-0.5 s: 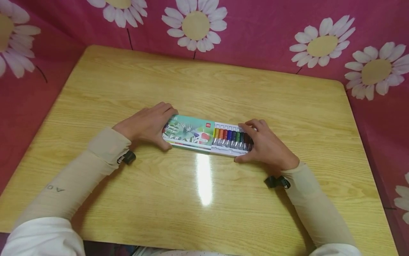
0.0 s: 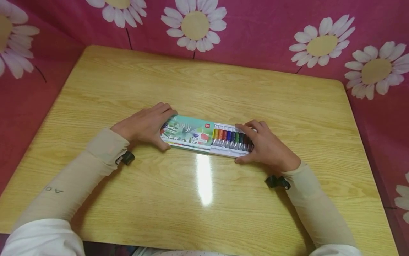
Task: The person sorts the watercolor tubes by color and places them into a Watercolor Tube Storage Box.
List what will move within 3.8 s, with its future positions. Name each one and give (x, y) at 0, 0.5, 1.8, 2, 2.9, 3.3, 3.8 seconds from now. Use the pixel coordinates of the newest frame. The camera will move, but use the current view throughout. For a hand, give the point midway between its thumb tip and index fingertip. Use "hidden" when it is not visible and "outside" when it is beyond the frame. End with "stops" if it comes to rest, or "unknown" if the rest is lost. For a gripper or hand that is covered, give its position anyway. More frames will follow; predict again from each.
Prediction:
teal illustrated watercolor box: (187, 132) (187, 133) (193, 136) (195, 136) (198, 137) (201, 138) (208, 139)
left hand: (177, 130) (178, 130) (183, 133) (187, 134) (190, 136) (192, 136) (199, 138)
right hand: (236, 143) (223, 151) (225, 141) (224, 141) (238, 143) (236, 143) (225, 142)

